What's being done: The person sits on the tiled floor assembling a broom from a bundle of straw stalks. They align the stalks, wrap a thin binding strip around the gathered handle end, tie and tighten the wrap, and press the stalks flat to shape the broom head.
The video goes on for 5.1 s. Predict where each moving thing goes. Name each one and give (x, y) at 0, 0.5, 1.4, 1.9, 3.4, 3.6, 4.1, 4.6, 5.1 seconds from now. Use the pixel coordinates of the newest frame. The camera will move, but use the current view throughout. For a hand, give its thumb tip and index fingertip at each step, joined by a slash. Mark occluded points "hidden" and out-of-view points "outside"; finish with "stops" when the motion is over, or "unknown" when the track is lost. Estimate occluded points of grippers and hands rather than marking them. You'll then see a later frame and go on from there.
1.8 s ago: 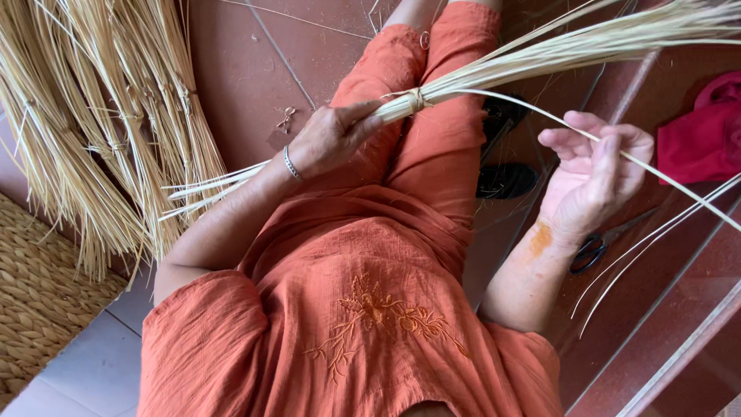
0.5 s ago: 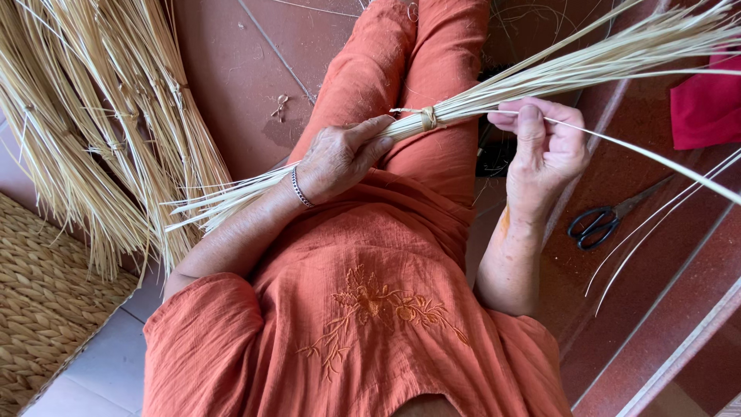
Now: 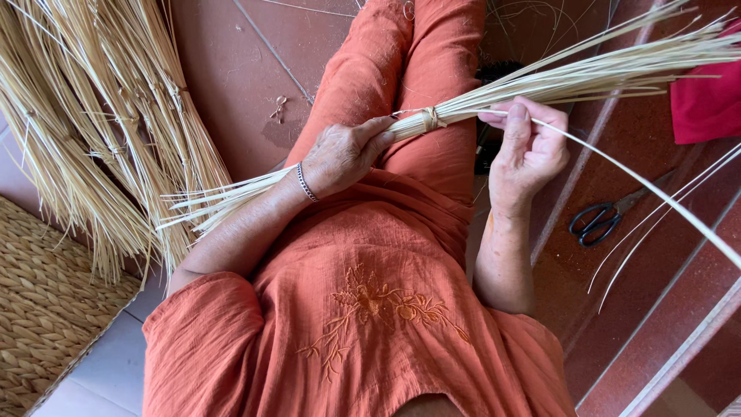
tied bundle of pale straw stalks: (432, 117) (427, 112) (419, 113) (423, 92) (434, 81) (430, 82) (429, 86) (412, 97) (417, 95)
single long straw stalk: (585, 144) (584, 111) (573, 87) (558, 90) (571, 105) (565, 105) (574, 112) (577, 136) hidden
left hand: (391, 138)/(392, 116) (388, 134)/(383, 111) (360, 136)/(382, 97) (361, 116)/(361, 105) (259, 42)/(264, 41) (232, 39)/(226, 48) (240, 36)/(243, 42) (139, 24)/(146, 37) (288, 45)/(273, 9)
right hand: (517, 108)/(521, 104) (469, 103)/(469, 96) (513, 86)/(496, 96) (493, 82)/(489, 85) (504, 76)/(498, 85) (495, 77)/(492, 85) (491, 86)/(492, 88) (471, 102)/(475, 102) (486, 100)/(489, 101)

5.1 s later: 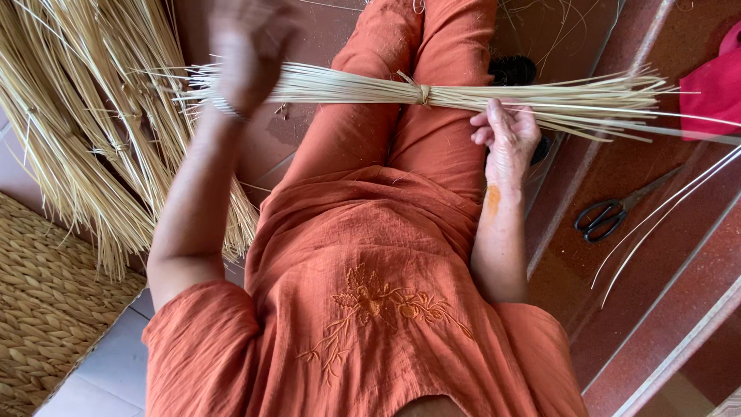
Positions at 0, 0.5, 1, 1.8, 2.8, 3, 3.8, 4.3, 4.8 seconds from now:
tied bundle of pale straw stalks: (424, 95) (419, 93) (418, 91) (412, 86) (359, 84) (360, 81) (432, 91) (429, 82) (429, 82)
pair of thin straw stalks: (677, 197) (677, 197) (677, 197) (677, 197) (677, 197) (695, 204) outside (507, 74) (447, 147)
left hand: (294, 44)/(280, 8) (409, 83)/(402, 77) (420, 64)/(404, 62) (418, 47)/(402, 45) (372, 105)/(381, 41) (369, 104)/(381, 32) (455, 83)/(465, 40) (350, 49)/(367, 56) (346, 101)/(358, 106)
right hand: (494, 101)/(497, 101) (422, 114)/(437, 114) (420, 108)/(426, 115) (414, 103)/(417, 106) (634, 205)/(671, 218) (648, 204)/(699, 224) (726, 118)/(736, 101) (569, 137)/(583, 127) (508, 169)/(507, 138)

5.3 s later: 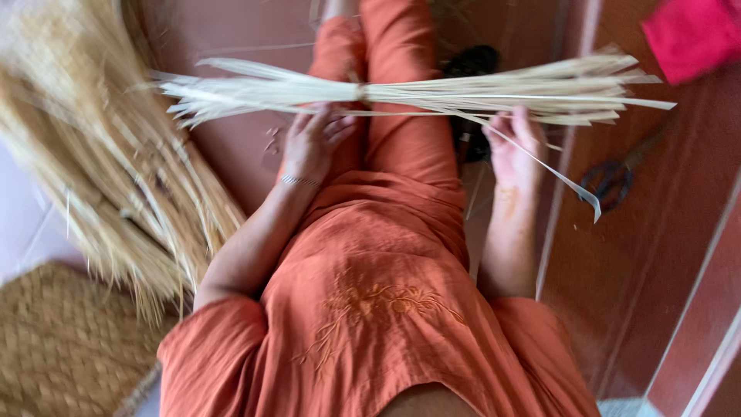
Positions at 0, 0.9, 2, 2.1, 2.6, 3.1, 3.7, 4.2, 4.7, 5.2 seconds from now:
tied bundle of pale straw stalks: (362, 93) (362, 93) (362, 93) (362, 93) (362, 93) (362, 93) (362, 93) (362, 93) (362, 93) (360, 73)
pair of thin straw stalks: (388, 114) (409, 72) (398, 120) (397, 119) (392, 112) (392, 113) (452, 149) (468, 161) (509, 131) (513, 103)
left hand: (323, 110)/(326, 108) (345, 68)/(353, 57) (297, 104)/(305, 102) (298, 104)/(305, 103) (310, 101)/(316, 97) (362, 115)/(372, 104) (437, 154)/(446, 139) (327, 98)/(341, 91) (351, 87)/(343, 54) (359, 84)/(356, 67)
right hand: (525, 108)/(515, 110) (579, 67)/(585, 58) (555, 131)/(560, 120) (557, 131)/(561, 121) (587, 129)/(587, 127) (586, 134)/(589, 122) (342, 101)/(337, 90) (386, 124)/(382, 120) (432, 87)/(430, 87) (426, 73)/(424, 77)

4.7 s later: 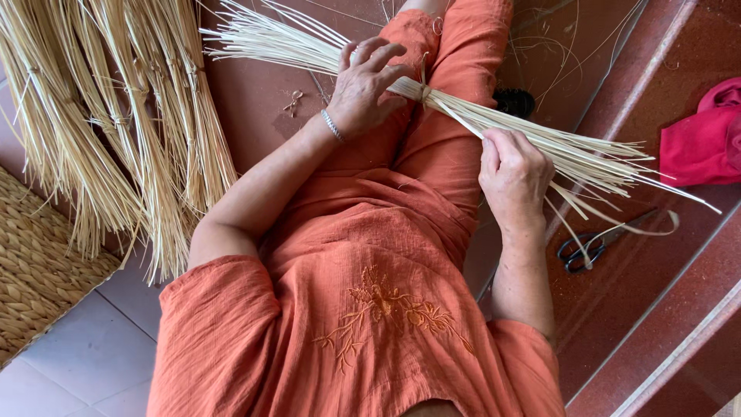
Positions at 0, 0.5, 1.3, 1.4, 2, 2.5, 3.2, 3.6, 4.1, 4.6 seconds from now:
pair of thin straw stalks: (550, 206) (561, 183) (558, 178) (558, 180) (569, 186) (565, 188) (562, 178) (562, 169) (553, 165) (555, 160)
left hand: (403, 100)/(411, 69) (409, 99)/(413, 83) (411, 100)/(413, 83) (412, 100)/(413, 84) (411, 101)/(413, 84) (413, 101)/(412, 84) (395, 94)/(401, 69) (389, 86)/(388, 81) (395, 92)/(382, 85) (388, 81)/(383, 69)
right hand: (489, 137)/(488, 136) (488, 122)/(483, 124) (473, 116)/(470, 116) (473, 114)/(470, 116) (466, 112)/(464, 111) (465, 114)/(445, 106) (445, 105)/(445, 101) stops

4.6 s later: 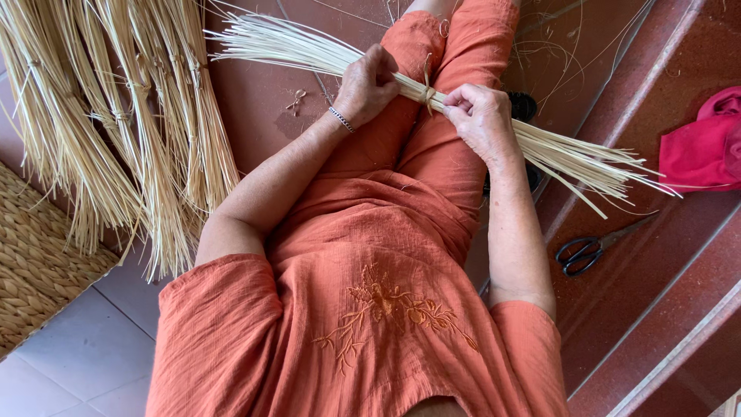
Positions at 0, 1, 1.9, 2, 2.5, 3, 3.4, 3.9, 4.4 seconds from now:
tied bundle of pale straw stalks: (428, 96) (428, 92) (419, 94) (415, 98) (389, 98) (387, 98) (387, 103) (385, 101) (402, 80)
pair of thin straw stalks: (556, 164) (541, 133) (542, 121) (510, 122) hidden hidden hidden hidden hidden
left hand: (391, 83)/(387, 71) (393, 79)/(392, 80) (253, 51)/(246, 44) (245, 54)/(239, 46) (216, 62)/(209, 54) (358, 94)/(357, 63) (351, 94)/(351, 74) (352, 94)/(350, 72) (368, 64)/(372, 50)
right hand: (445, 105)/(449, 102) (441, 102)/(445, 89) (438, 116)/(449, 91) (434, 121)/(450, 95) (422, 127)/(455, 100) (420, 127)/(440, 120) (548, 167)/(554, 169) (560, 166)/(570, 170) (608, 155)/(619, 157)

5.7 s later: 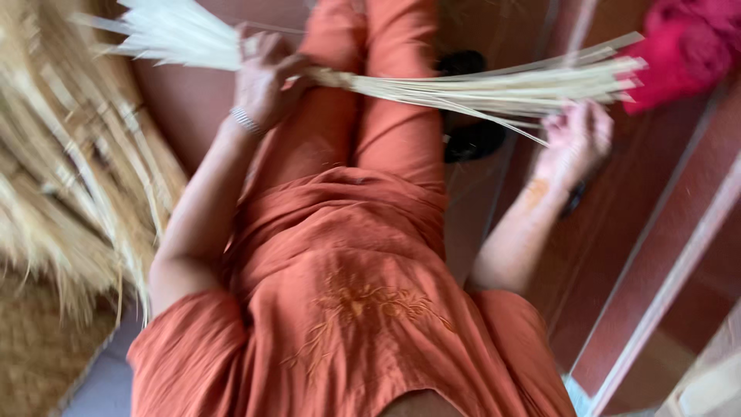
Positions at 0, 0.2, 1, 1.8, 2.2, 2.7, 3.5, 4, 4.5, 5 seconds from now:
tied bundle of pale straw stalks: (345, 81) (337, 90) (319, 89) (304, 91) (312, 84) (328, 97) (331, 106) (350, 112) (350, 101) (336, 83)
single curved straw stalk: hidden hidden hidden (630, 208) (628, 121) stops
left hand: (304, 78)/(307, 69) (300, 89)/(300, 78) (292, 92)/(283, 55) (316, 104)/(306, 57) (334, 99)/(330, 81) (353, 97)/(356, 100) (359, 87)/(349, 110) (379, 98)/(368, 112) (379, 90)/(368, 107) (363, 68)/(354, 82)
right hand: (581, 103)/(589, 99) (571, 116)/(577, 107) unknown

